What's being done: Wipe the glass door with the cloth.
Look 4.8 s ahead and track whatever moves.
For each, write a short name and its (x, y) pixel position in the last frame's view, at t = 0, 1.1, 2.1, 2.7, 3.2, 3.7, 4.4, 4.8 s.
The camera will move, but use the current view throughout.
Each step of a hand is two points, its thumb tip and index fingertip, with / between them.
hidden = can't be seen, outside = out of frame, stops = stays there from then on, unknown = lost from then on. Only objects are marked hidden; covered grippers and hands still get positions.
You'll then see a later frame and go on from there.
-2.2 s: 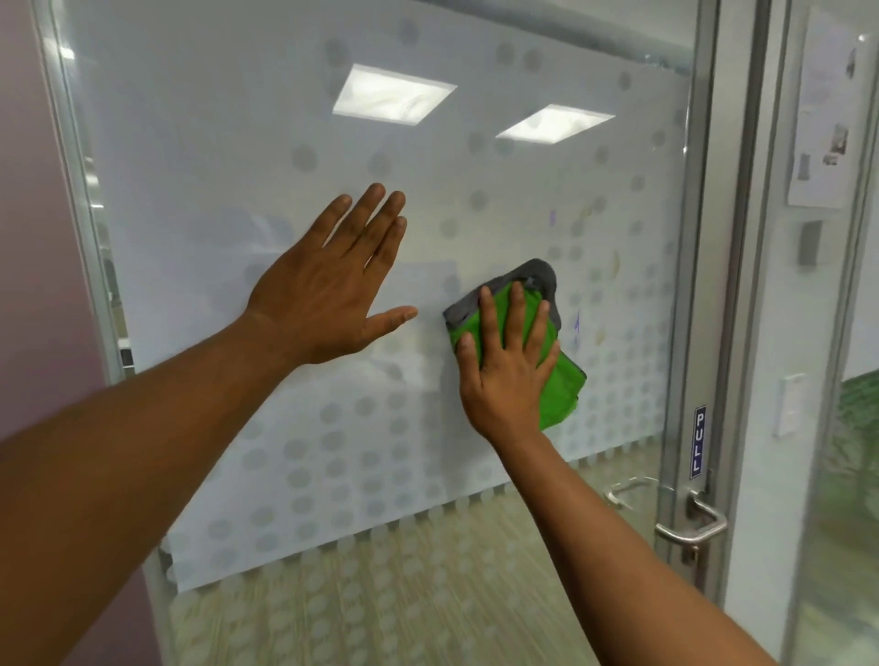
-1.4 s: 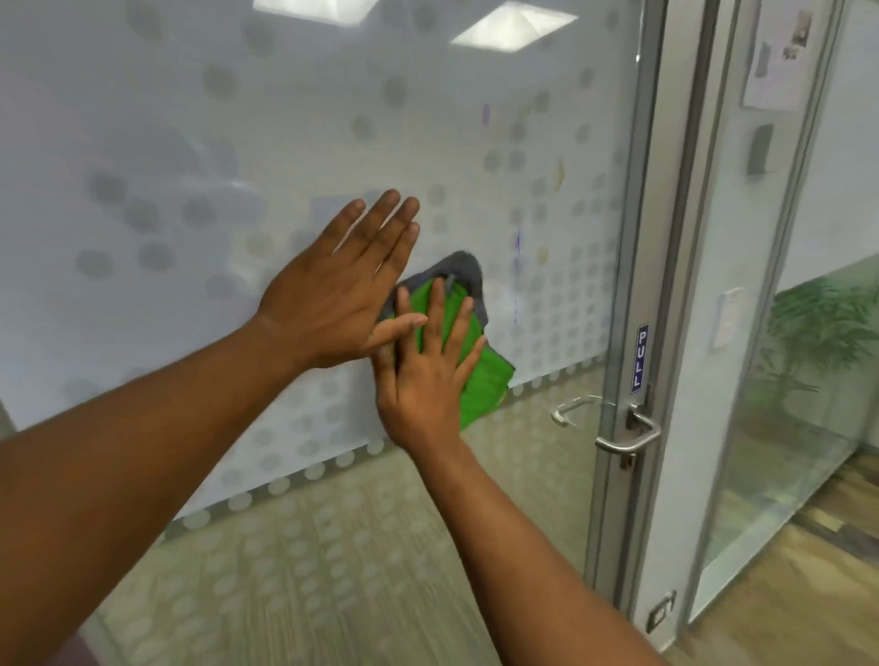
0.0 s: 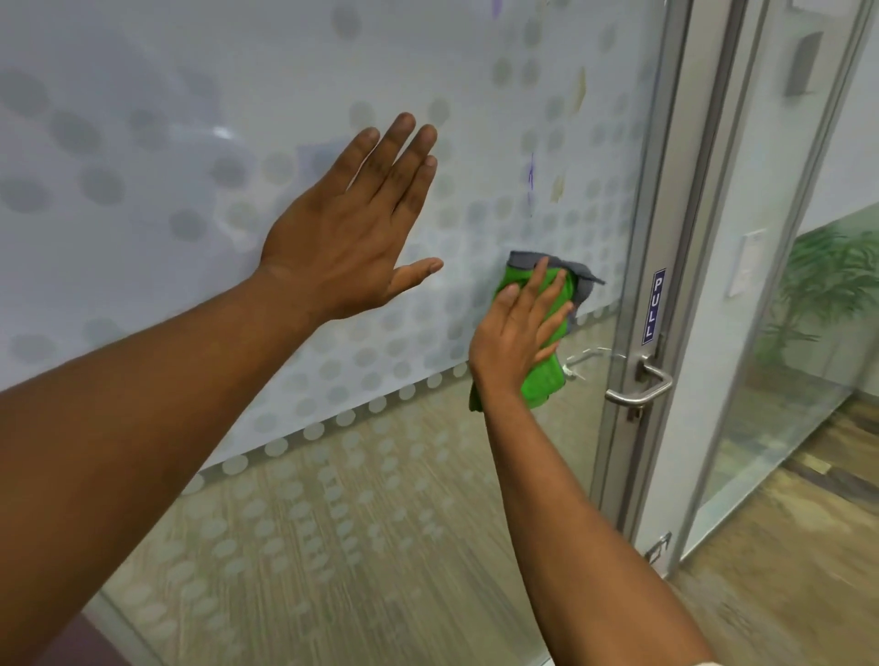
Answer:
green and grey cloth: (533, 327) (570, 206) (594, 92) (558, 61) (553, 24) outside (462, 92) (513, 296)
left hand: (449, 252)/(437, 135) (450, 246)/(431, 127) (401, 136)/outside (402, 135)/outside (388, 118)/outside (310, 183)/(273, 31) (296, 193)/(258, 50) (297, 193)/(263, 45)
right hand: (516, 288)/(546, 261) (539, 159)/(573, 119) (564, 24)/outside (500, 4)/outside outside outside (395, 65)/outside (488, 248)/(527, 217)

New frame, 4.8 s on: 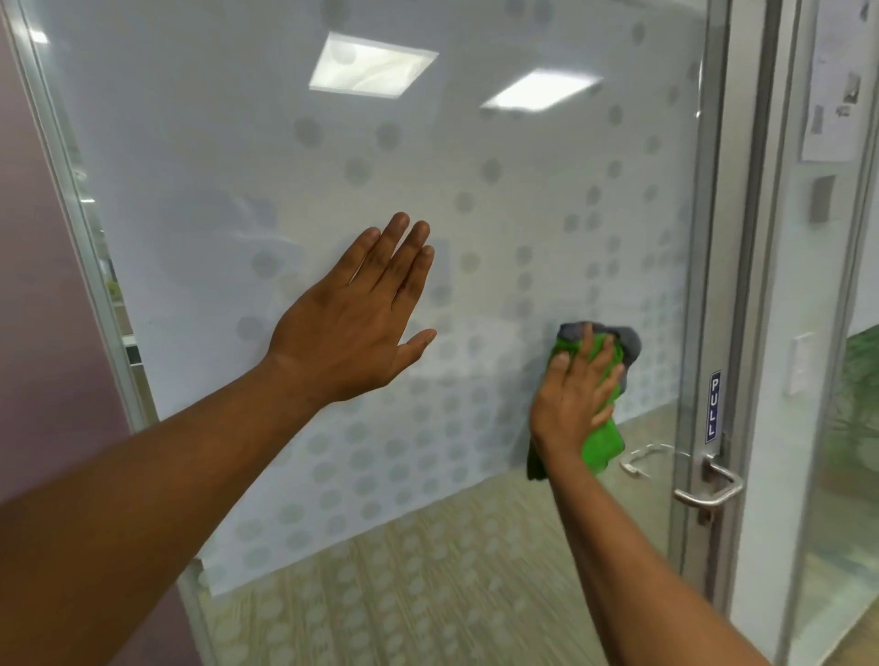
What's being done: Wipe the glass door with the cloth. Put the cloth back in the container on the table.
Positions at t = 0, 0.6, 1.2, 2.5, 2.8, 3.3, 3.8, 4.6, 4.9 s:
green and grey cloth: (586, 398) (565, 280) (555, 476) outside outside (733, 582) outside outside outside
left hand: (437, 326)/(424, 231) (441, 332)/(427, 230) (429, 375)/(425, 283) (441, 535)/(422, 424) (532, 577)/(507, 472) (715, 553)/(662, 482) (845, 532)/(792, 508) outside outside
right hand: (564, 357)/(595, 331) (523, 247)/(545, 209) (543, 427)/(571, 412) (456, 615)/(454, 566) (572, 594)/(543, 567) (776, 507)/(737, 491) outside outside outside

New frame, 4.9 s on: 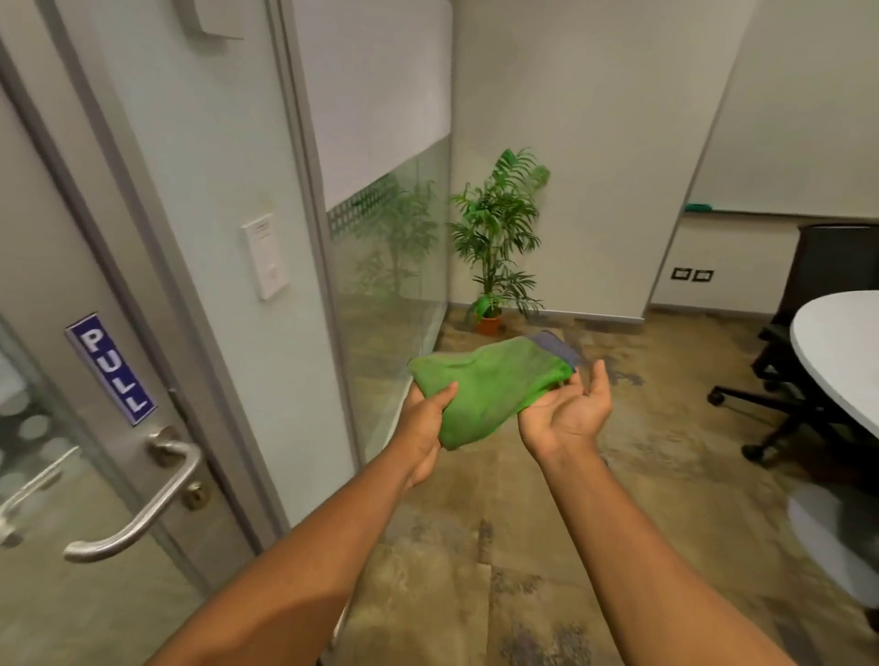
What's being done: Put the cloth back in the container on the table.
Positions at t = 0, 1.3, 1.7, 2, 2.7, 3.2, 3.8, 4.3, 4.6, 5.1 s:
green and grey cloth: (492, 386) (610, 331) (624, 327) (662, 314) (775, 301) (848, 294) outside outside outside outside
left hand: (458, 387)/(452, 368) (591, 305)/(589, 310) (617, 295)/(611, 303) (660, 291)/(652, 287) (780, 281)/(776, 277) (850, 270)/(848, 272) outside outside outside outside
right hand: (587, 358)/(553, 342) (653, 306)/(633, 318) (647, 317)/(670, 321) (703, 312)/(701, 321) (807, 309)/(801, 310) outside outside outside outside outside

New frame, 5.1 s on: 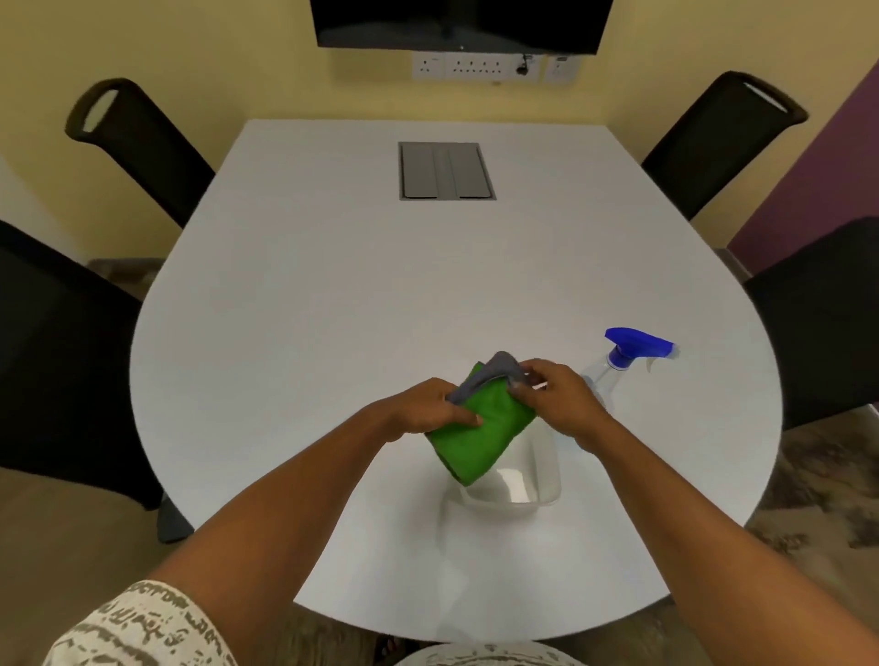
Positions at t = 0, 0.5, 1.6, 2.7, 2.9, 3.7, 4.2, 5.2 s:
green and grey cloth: (482, 416) (486, 381) (507, 456) (511, 477) stops
spray bottle with blue trigger: (606, 376) (606, 376) (606, 376) (606, 376) (606, 376) (598, 385) (574, 342) (499, 378)
left hand: (480, 418)/(476, 417) (480, 355)/(483, 371) (489, 443)/(468, 407) (512, 465)/(496, 464) (528, 514)/(497, 482) (580, 407)/(566, 378) (565, 374)/(550, 339) (486, 397)/(473, 364)
right hand: (507, 384)/(508, 378) (486, 410)/(494, 373) (537, 459)/(543, 454) (545, 428)/(537, 430) (587, 427)/(584, 433) (599, 385)/(614, 361) (579, 344)/(581, 317) (512, 383)/(510, 353)

